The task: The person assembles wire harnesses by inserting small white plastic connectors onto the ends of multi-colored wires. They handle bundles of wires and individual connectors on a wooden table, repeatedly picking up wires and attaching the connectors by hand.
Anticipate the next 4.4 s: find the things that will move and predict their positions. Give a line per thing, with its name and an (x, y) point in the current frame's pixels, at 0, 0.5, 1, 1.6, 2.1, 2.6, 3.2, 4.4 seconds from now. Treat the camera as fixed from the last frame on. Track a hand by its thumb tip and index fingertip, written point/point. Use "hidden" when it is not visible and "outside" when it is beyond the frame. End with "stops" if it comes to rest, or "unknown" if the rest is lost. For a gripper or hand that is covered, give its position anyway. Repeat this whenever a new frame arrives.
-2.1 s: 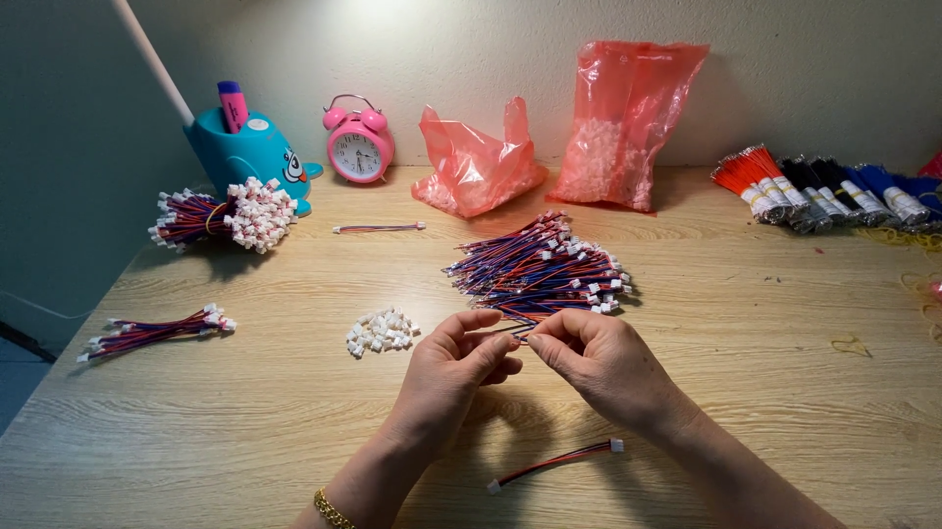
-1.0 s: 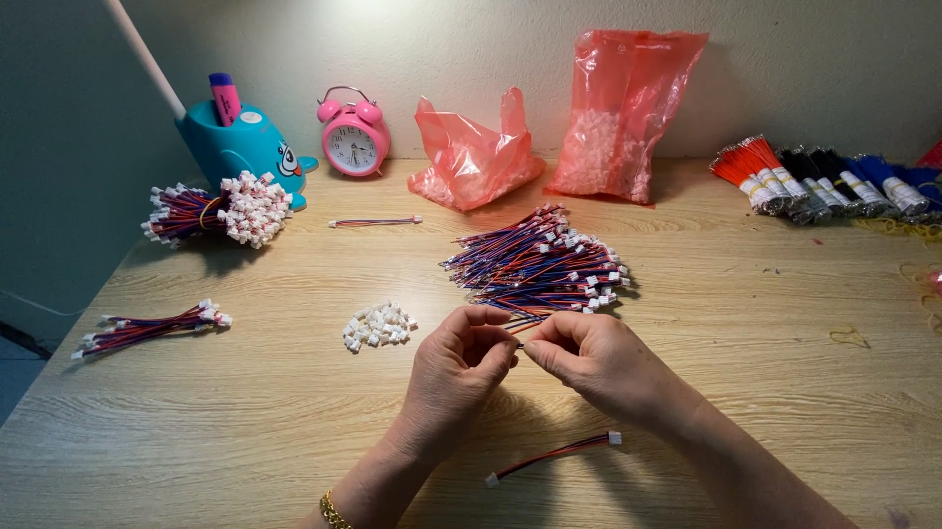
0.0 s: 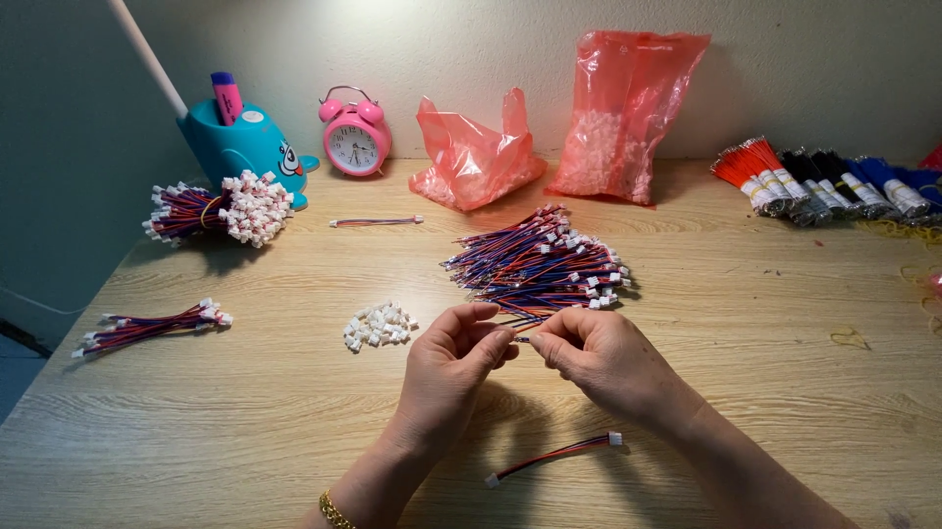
red, blue and black wire harness: (523, 339) (531, 331) (524, 338) (524, 338) (520, 349) (517, 353) (517, 352) (506, 360)
small white plastic connector: hidden hidden hidden (414, 321) (492, 346) (504, 350) (505, 353) (501, 361)
left hand: (506, 334)/(498, 313) (515, 348)/(511, 315) (410, 328)/(409, 311) (424, 322)/(424, 318) (489, 347)/(493, 336) (501, 357)/(504, 348) (504, 367)/(512, 350) (497, 358)/(500, 370)
right hand: (533, 336)/(538, 356) (540, 331)/(545, 351) (533, 339)/(541, 357) (532, 338)/(540, 358) (528, 349)/(529, 366) (525, 353)/(532, 372) (523, 351)/(530, 367) (511, 361)/(518, 377)

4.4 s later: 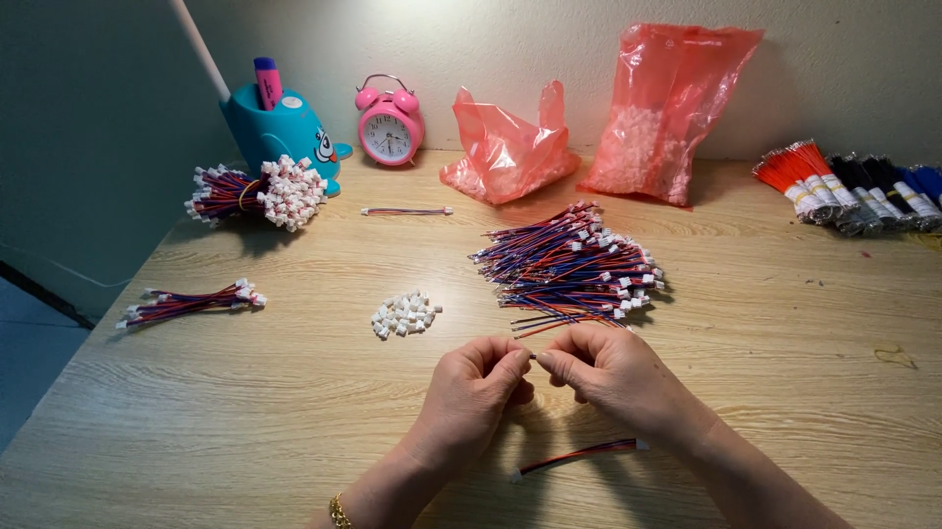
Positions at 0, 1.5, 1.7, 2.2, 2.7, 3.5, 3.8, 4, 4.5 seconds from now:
left hand: (526, 353)/(529, 365) (527, 358)/(522, 338) (528, 358)/(523, 338) (525, 359)/(523, 338) (528, 363)/(528, 344) (532, 366)/(531, 347) (528, 362)/(530, 347) (526, 357)/(532, 355) (538, 364)/(540, 360)
right hand: (540, 356)/(546, 373) (551, 361)/(563, 377) (550, 362)/(565, 377) (549, 361)/(570, 381) (554, 364)/(570, 383) (548, 368)/(575, 389) (551, 364)/(576, 384) (545, 356)/(558, 378) (549, 362)/(565, 385)

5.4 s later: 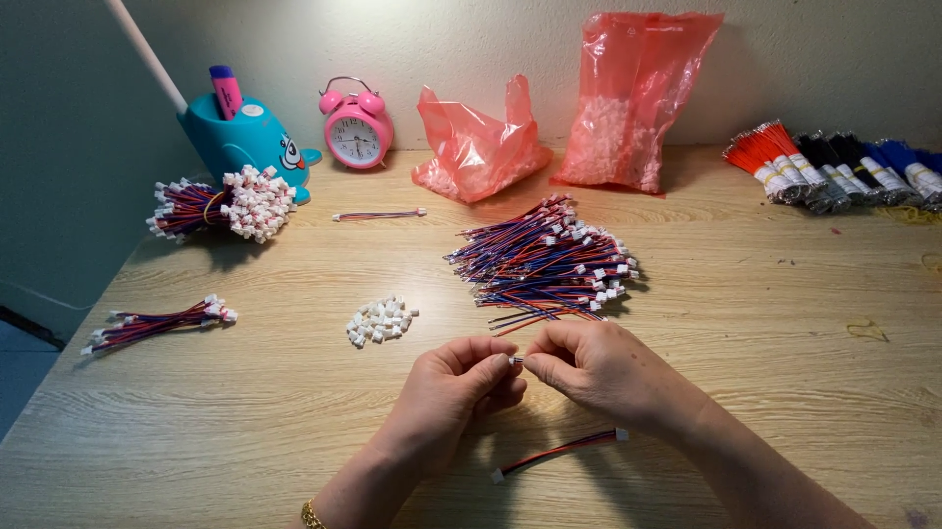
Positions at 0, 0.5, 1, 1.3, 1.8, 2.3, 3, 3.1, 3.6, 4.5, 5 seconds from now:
red, blue and black wire harness: (523, 361) (516, 359) (556, 412) (542, 444) stops
small white plastic connector: (514, 360) (512, 359) (496, 395) (482, 450) stops
red, blue and black wire harness: (545, 313) (545, 313) (545, 313) (538, 314) (547, 314) (498, 363) (521, 360) (524, 357) (533, 327) (514, 347) (508, 346)
left hand: (510, 359)/(512, 352) (511, 358)/(514, 352) (496, 397)/(497, 392) (480, 369)/(484, 372) (485, 351)/(492, 344) (519, 364)/(508, 331) (513, 365)/(523, 373) (509, 363)/(515, 376) (479, 345)/(486, 347) (496, 351)/(502, 346) (492, 343)/(498, 351)
right hand: (526, 362)/(527, 376) (518, 360)/(518, 374) (597, 320)/(585, 317) (574, 324)/(581, 322) (584, 304)/(590, 297) (538, 372)/(536, 341) (536, 363)/(526, 347) (546, 356)/(537, 341) (593, 307)/(588, 298) (532, 352)/(538, 371) (527, 350)/(517, 358)

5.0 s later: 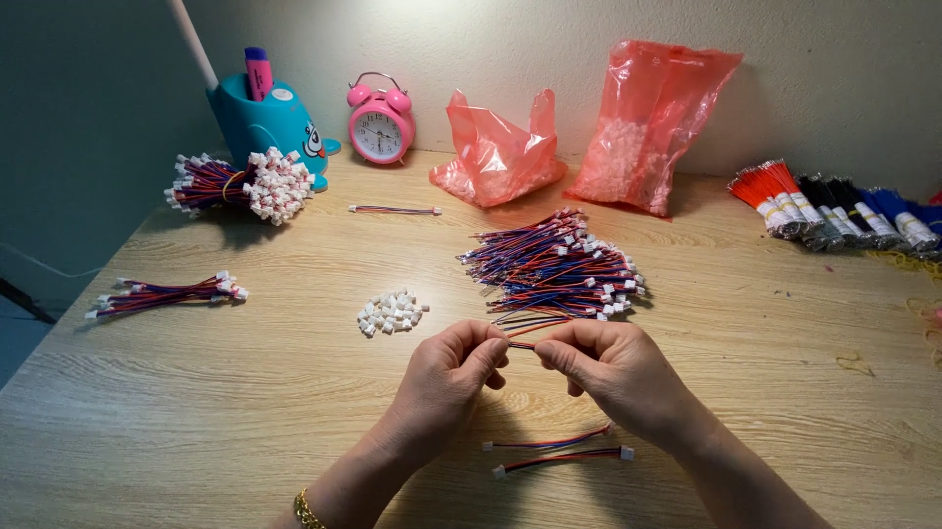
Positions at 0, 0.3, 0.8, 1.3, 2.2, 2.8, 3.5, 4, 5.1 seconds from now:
left hand: (504, 342)/(510, 351) (502, 341)/(508, 348) (508, 343)/(512, 349) (514, 345)/(507, 325) (517, 353)/(504, 325) (516, 355)/(506, 325) (401, 296)/(411, 273) (422, 298)/(418, 307) (505, 345)/(508, 346)
right hand: (540, 351)/(528, 358) (538, 344)/(534, 357) (534, 353)/(520, 354) (537, 345)/(524, 351) (537, 354)/(532, 367) (536, 356)/(534, 370) (546, 347)/(552, 370) (548, 342)/(554, 366) (540, 357)/(549, 379)

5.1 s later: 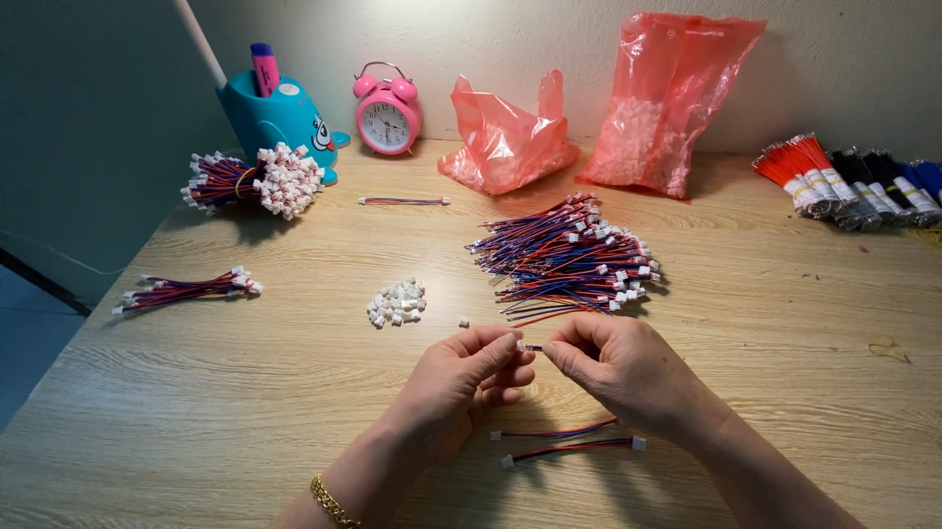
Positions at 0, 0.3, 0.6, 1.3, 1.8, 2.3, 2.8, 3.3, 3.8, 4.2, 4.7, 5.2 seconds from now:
left hand: (513, 336)/(517, 337) (516, 338)/(524, 343) (519, 341)/(525, 346) (523, 346)/(528, 350) (527, 351)/(532, 352) (519, 350)/(528, 348) (521, 351)/(530, 349) (522, 353)/(531, 350) (523, 351)/(530, 349) (524, 352)/(531, 351) stops

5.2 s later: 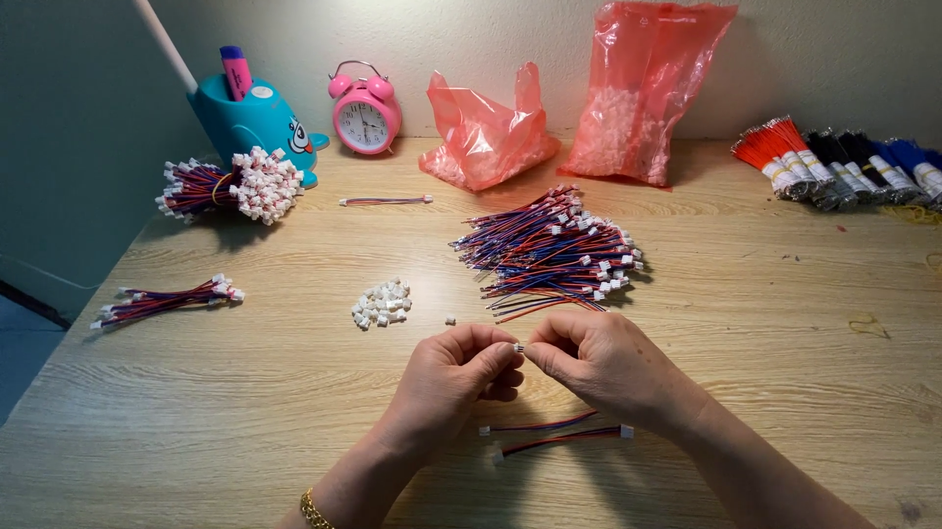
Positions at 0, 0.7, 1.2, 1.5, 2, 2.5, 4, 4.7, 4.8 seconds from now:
red, blue and black wire harness: (524, 348) (523, 347) (522, 337) (509, 316) (421, 231) (409, 212) (398, 213) stops
small white plastic connector: (517, 347) (512, 344) (510, 336) (496, 316) (408, 233) (397, 214) (385, 213) stops
wire harness with white connectors on both ends: (386, 200) (386, 200) (386, 200) (386, 200) (397, 192) (405, 207) (396, 203) stops
left hand: (514, 347)/(518, 352) (511, 345)/(511, 351) (489, 323)/(492, 314) (327, 214)/(331, 198) (355, 196)/(358, 200) (388, 211)/(395, 206) (383, 209)/(389, 202) stops
right hand: (527, 349)/(532, 364) (528, 349)/(531, 366) (528, 340)/(534, 359) (516, 318)/(518, 330) (428, 235)/(419, 238) (419, 214)/(419, 223) (411, 216)/(407, 214) stops

